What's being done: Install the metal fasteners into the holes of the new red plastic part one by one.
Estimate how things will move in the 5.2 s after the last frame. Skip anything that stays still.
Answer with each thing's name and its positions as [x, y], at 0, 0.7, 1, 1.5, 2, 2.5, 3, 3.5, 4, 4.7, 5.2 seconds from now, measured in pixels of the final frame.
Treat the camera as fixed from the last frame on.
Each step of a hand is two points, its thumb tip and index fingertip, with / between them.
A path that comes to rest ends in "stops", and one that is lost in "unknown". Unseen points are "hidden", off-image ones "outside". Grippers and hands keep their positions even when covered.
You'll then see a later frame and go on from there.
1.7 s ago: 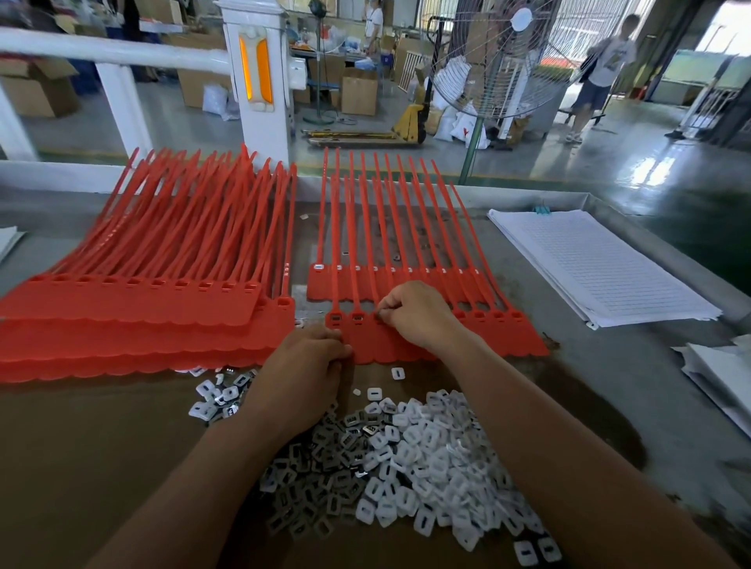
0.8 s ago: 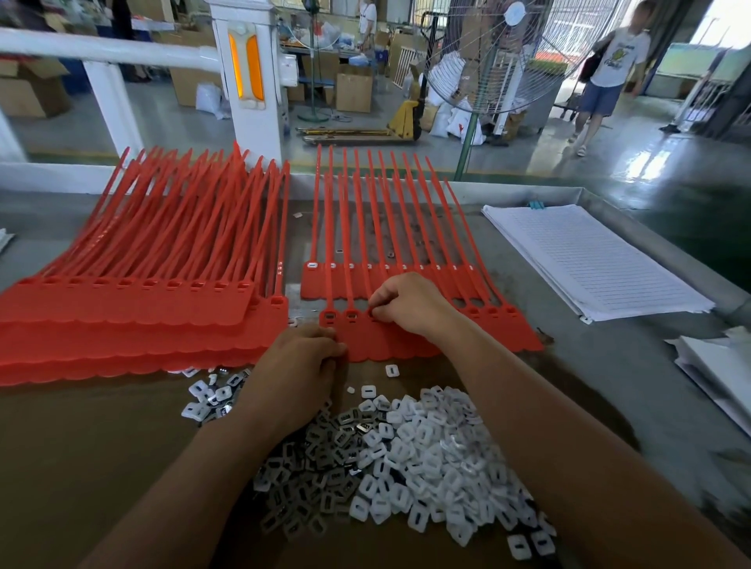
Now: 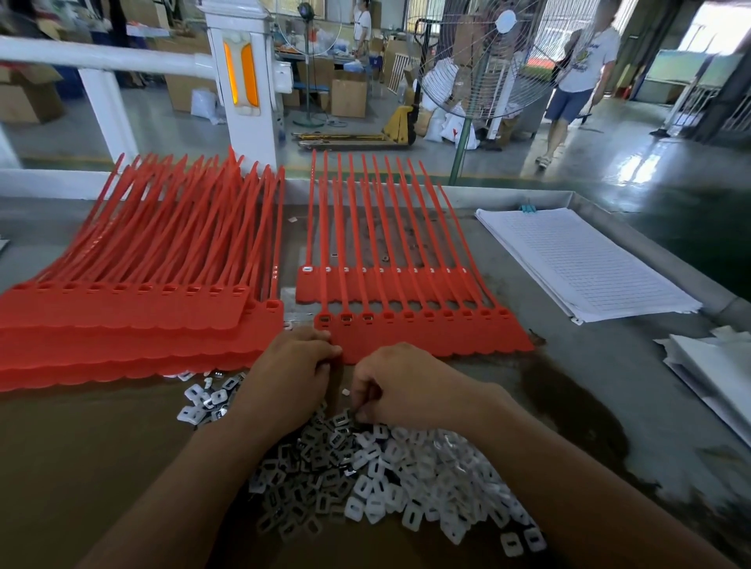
small metal fastener: [356, 411] [356, 372] [383, 327] [385, 312] stops
small metal fastener: hidden hidden hidden hidden hidden hidden hidden [335, 421] [386, 332] [410, 306] [403, 313]
right hand: [350, 409]/[346, 404] [356, 377]/[346, 374] [377, 324]/[377, 332] [388, 306]/[376, 303] [385, 315]/[376, 306] [383, 306]/[378, 299] [340, 415]/[329, 406] [334, 409]/[332, 408] [378, 327]/[378, 335] [411, 302]/[403, 303] [408, 305]/[395, 313]

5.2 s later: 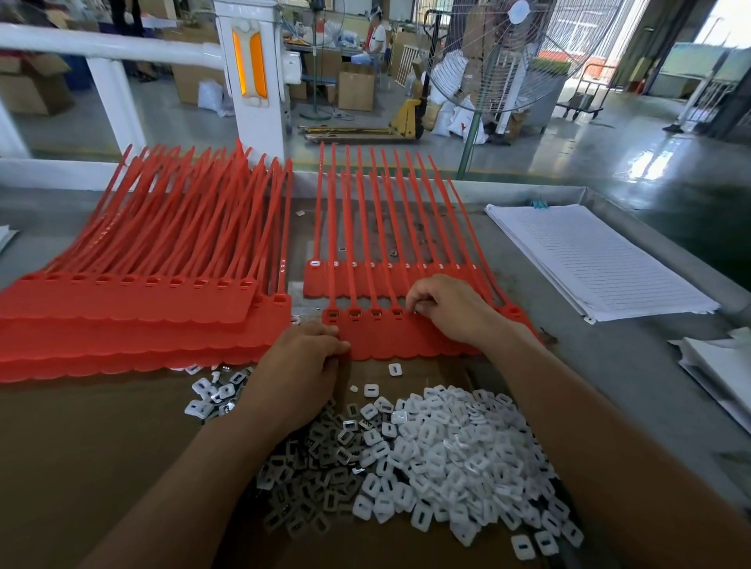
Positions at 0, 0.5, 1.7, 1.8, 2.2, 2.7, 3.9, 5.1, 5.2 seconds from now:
small metal fastener: hidden hidden hidden hidden hidden hidden [345, 424] [439, 309] [438, 309]
right hand: [417, 302]/[404, 309] [409, 311]/[404, 302] [409, 310]/[409, 311] [408, 310]/[408, 311] [412, 305]/[405, 302] [369, 352]/[362, 351] [353, 401]/[341, 384] [442, 307]/[443, 319] [442, 308]/[443, 318]

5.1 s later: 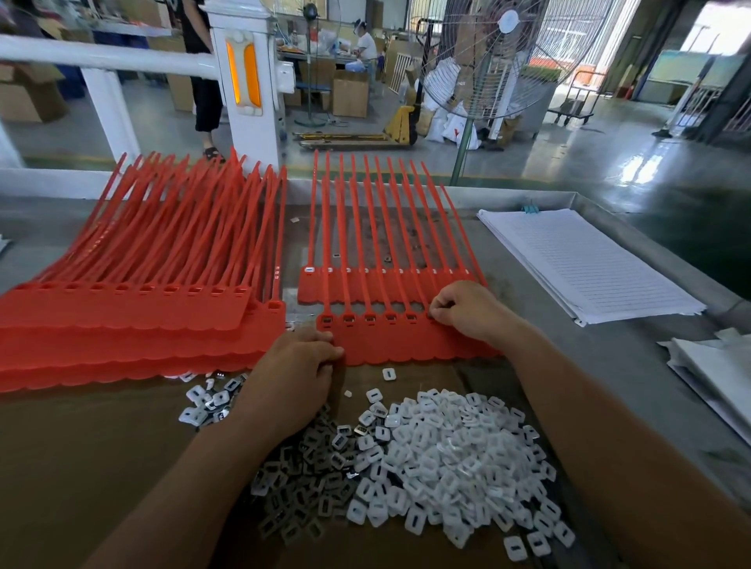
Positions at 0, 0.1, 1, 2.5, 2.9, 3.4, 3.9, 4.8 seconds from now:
small metal fastener: hidden hidden hidden [365, 378] [444, 311] stops
right hand: [434, 310]/[436, 322] [434, 311]/[435, 322] [428, 301]/[424, 308] [365, 375]/[354, 376] [445, 309]/[441, 317] [447, 310]/[447, 310] [448, 314]/[441, 322] [418, 312]/[412, 313]

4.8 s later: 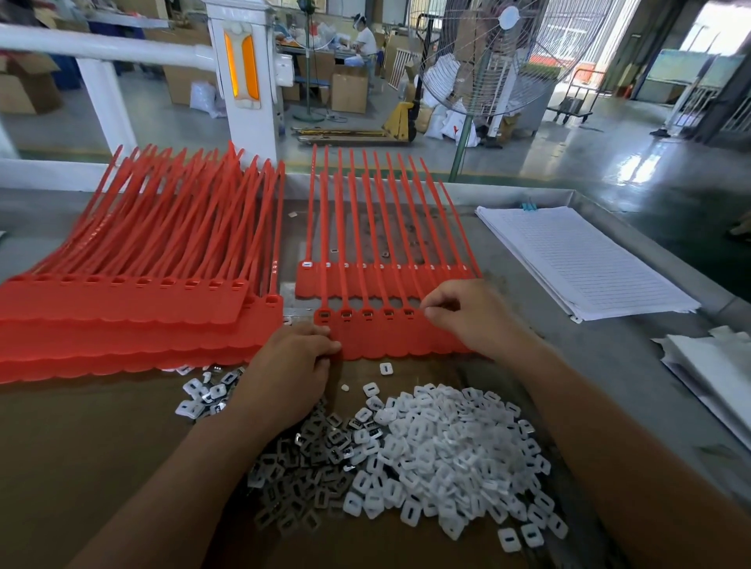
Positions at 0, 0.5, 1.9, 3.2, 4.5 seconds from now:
small metal fastener: hidden [333, 416] [467, 307] hidden [465, 312]
right hand: [419, 306]/[413, 308] [328, 412]/[315, 398] [466, 302]/[460, 306] [422, 319]/[421, 317] [341, 411]/[326, 417]

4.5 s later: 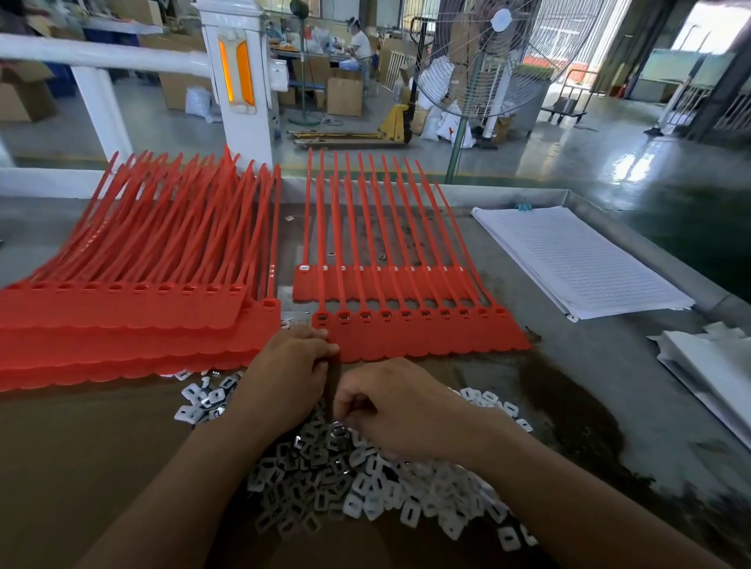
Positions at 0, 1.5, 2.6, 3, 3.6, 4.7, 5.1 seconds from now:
small metal fastener: [338, 425] [334, 420] [448, 317] [486, 302] [479, 308] stops
right hand: [341, 410]/[327, 416] [332, 412]/[322, 407] [444, 327]/[442, 313] [488, 300]/[483, 293] [479, 309]/[473, 303] [328, 416]/[313, 408] [327, 426]/[322, 418]

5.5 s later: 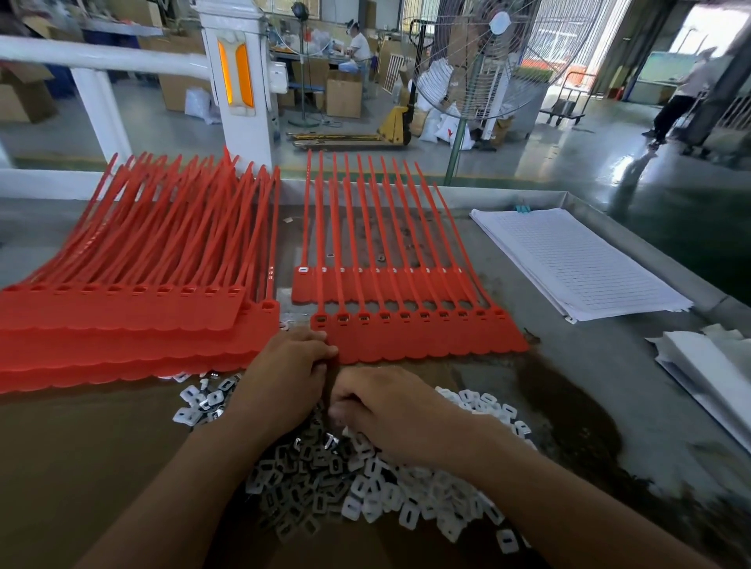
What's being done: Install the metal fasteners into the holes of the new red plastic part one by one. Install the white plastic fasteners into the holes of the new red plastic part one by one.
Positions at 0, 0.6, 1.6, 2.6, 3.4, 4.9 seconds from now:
small metal fastener: [332, 418] [411, 342] [496, 307] hidden [480, 310] [480, 310]
white plastic fastener: [366, 392] [366, 392] [366, 392] [366, 392] [367, 390] [322, 315]
right hand: [322, 403]/[334, 413] [408, 345]/[400, 342] [498, 309]/[492, 308] [436, 318]/[427, 319] [362, 388]/[358, 382] [319, 304]/[312, 308]

